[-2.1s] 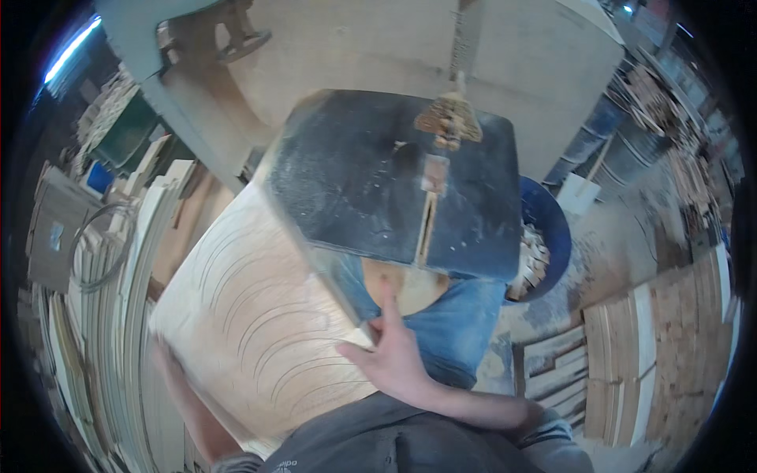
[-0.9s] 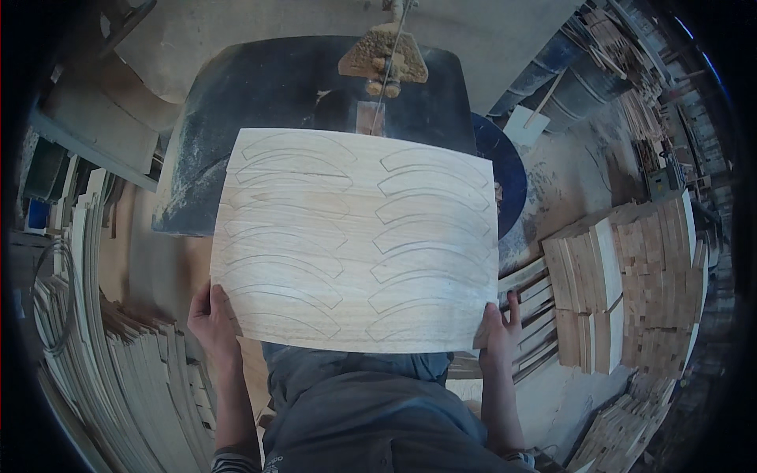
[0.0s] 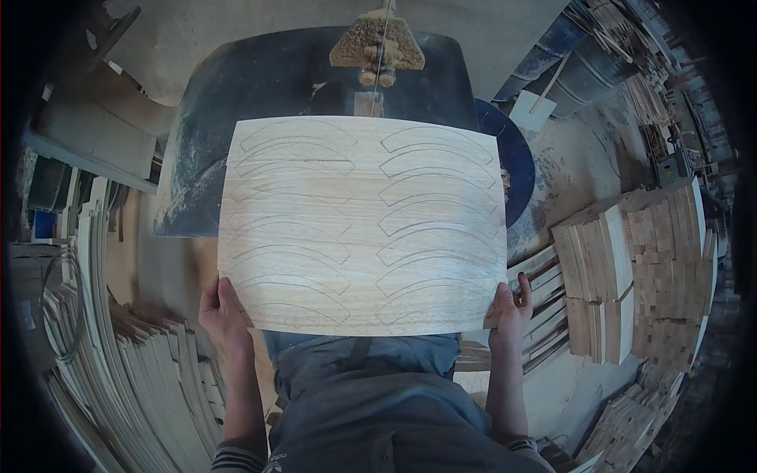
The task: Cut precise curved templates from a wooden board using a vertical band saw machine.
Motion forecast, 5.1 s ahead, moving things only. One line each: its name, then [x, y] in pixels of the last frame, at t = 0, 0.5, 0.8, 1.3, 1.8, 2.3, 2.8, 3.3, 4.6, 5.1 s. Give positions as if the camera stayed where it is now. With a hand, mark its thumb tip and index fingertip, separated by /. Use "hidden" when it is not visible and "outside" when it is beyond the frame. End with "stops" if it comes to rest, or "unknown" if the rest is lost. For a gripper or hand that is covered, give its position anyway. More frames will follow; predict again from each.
wooden board half with curved outlines: [435, 227] [436, 224] [436, 219] [438, 206] [436, 183] [437, 163] [436, 149] [434, 140] [430, 112] [432, 97]
wooden board half with curved outlines: [293, 225] [296, 220] [296, 216] [302, 202] [300, 185] [302, 168] [300, 154] [301, 142] [300, 113] [304, 97]
left hand: [223, 280]/[224, 276] [225, 279]/[227, 277] [227, 279]/[230, 274] [233, 275]/[236, 270] [233, 252]/[235, 250] [234, 229]/[233, 227] [233, 212]/[231, 210] [234, 195]/[233, 194] [234, 152]/[231, 153] [237, 132]/[234, 135]
right hand: [502, 286]/[518, 274] [507, 279]/[522, 270] [508, 272]/[520, 264] [513, 247]/[525, 241] [510, 222]/[517, 218] [507, 198]/[509, 196] [506, 186]/[509, 185] [503, 175]/[505, 175] [493, 140]/[498, 145] [489, 120]/[496, 127]

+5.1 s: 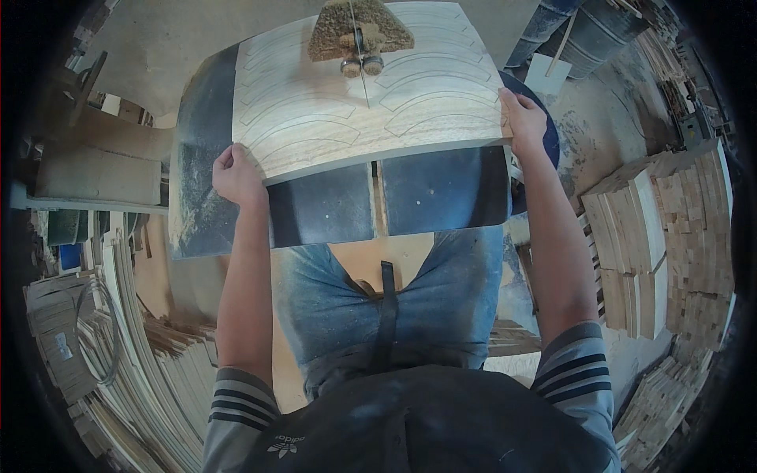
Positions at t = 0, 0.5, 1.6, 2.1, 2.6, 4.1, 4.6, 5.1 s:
wooden board half with curved outlines: [435, 76] [431, 60] [430, 51] [477, 145] [495, 238] [260, 178] [253, 175] [254, 160]
wooden board half with curved outlines: [297, 97] [299, 79] [297, 63] [281, 153] [293, 192] [293, 192] [293, 192] [287, 170]
left hand: [237, 145]/[234, 147] [237, 128]/[235, 133] [249, 99]/[240, 109] [227, 219]/[224, 220] [432, 255]/[412, 215] [219, 249]/[203, 229] [246, 276]/[207, 242] [240, 266]/[222, 243]
right hand: [502, 92]/[511, 98] [493, 75]/[506, 83] [490, 67]/[508, 72] [531, 209]/[555, 208] [544, 311]/[567, 298] [333, 247]/[386, 186] [337, 254]/[372, 193] [341, 239]/[363, 196]

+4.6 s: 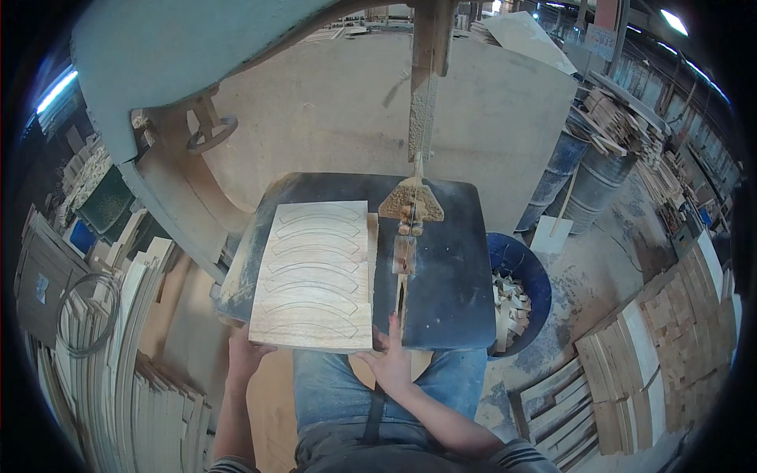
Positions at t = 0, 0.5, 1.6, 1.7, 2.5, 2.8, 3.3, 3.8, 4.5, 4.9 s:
wooden board half with curved outlines: [315, 277] [318, 267] [334, 306] [335, 309] [343, 321] [342, 321] [343, 322] [337, 321] [348, 321] [347, 321]
left hand: [278, 348]/[257, 309] [276, 339]/[268, 316] [247, 245]/[279, 240] [245, 252]/[276, 246] [240, 275]/[261, 268] [239, 274]/[260, 267] [236, 272]/[256, 266] [244, 289]/[261, 279] [252, 299]/[265, 288] [250, 294]/[253, 286]
right hand: [359, 353]/[396, 315] [364, 344]/[389, 315] [424, 348]/[435, 323] [430, 343]/[439, 318] [446, 330]/[456, 306] [445, 329]/[454, 307] [445, 329]/[456, 310] [425, 362]/[452, 338] [384, 382]/[430, 354] [392, 385]/[435, 354]

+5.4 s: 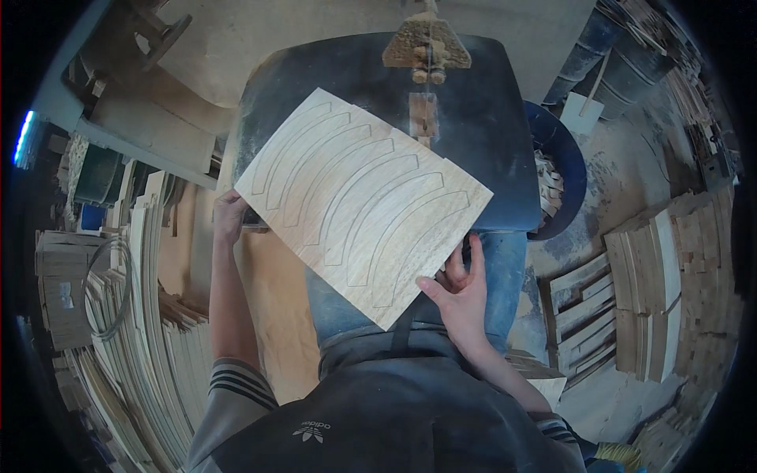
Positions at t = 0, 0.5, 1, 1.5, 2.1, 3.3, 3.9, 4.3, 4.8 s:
wooden board half with curved outlines: [361, 201] [363, 204] [351, 204] [319, 165] [333, 133] [334, 126] [337, 130] [335, 127] [338, 124]
left hand: [250, 195]/[252, 188] [246, 206]/[250, 201] [239, 227]/[240, 215] [219, 169]/[222, 161] [240, 119]/[243, 115] stops
right hand: [421, 281]/[471, 236] [429, 277]/[474, 235] [424, 270]/[461, 217] [363, 230]/[413, 184] [359, 191]/[414, 163] [363, 182]/[418, 154] unknown

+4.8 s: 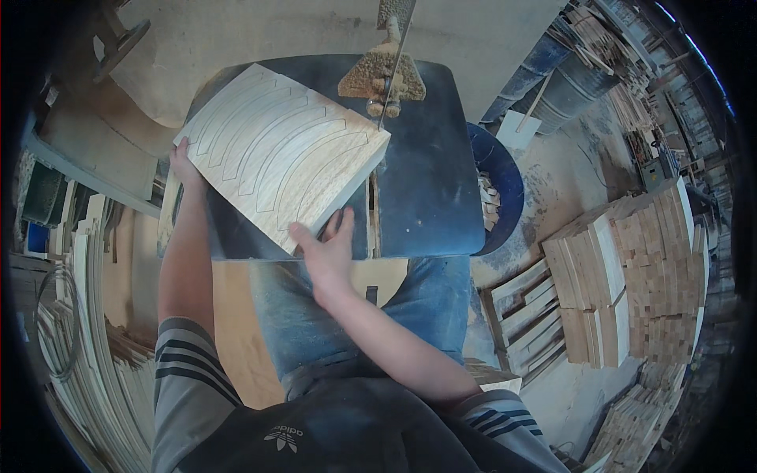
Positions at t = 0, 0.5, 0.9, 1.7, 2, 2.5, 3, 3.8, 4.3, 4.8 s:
left hand: [182, 140]/[181, 137] [180, 145]/[182, 139] [181, 143]/[183, 139] [181, 144]/[182, 141] [179, 144]/[179, 141] [179, 146]/[178, 144] [176, 148]/[175, 146] [178, 149]/[177, 147] [177, 152]/[176, 151] [176, 154]/[174, 153]
right hand: [295, 224]/[347, 209] [286, 239]/[339, 219] [287, 235]/[342, 222] [296, 229]/[341, 216] [297, 227]/[344, 212] [300, 225]/[347, 205] [302, 223]/[347, 202] [308, 219]/[350, 195] [310, 219]/[352, 194] unknown

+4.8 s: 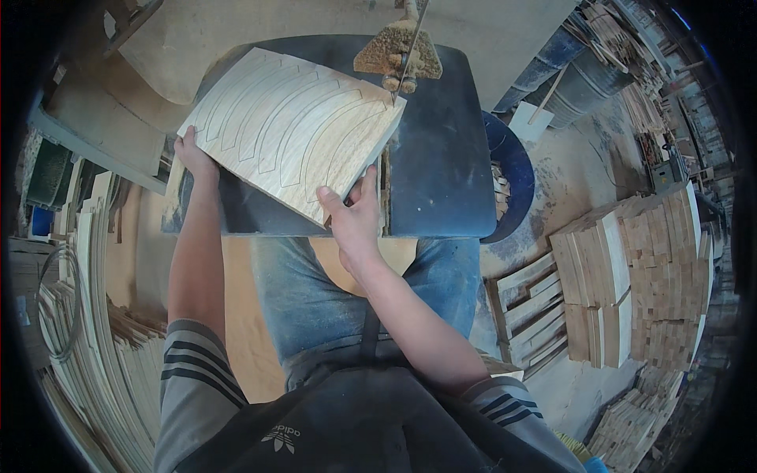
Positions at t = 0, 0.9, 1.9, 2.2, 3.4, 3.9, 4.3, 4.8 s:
wooden board half with curved outlines: [292, 129] [293, 127] [292, 126] [292, 127] [290, 127] [288, 126] [280, 132] [278, 160]
left hand: [190, 126]/[188, 125] [189, 128]/[188, 128] [187, 130]/[185, 131] [188, 130]/[187, 131] [186, 133]/[184, 134] [186, 135]/[185, 137] [187, 168]/[183, 176] [195, 237]/[183, 245]

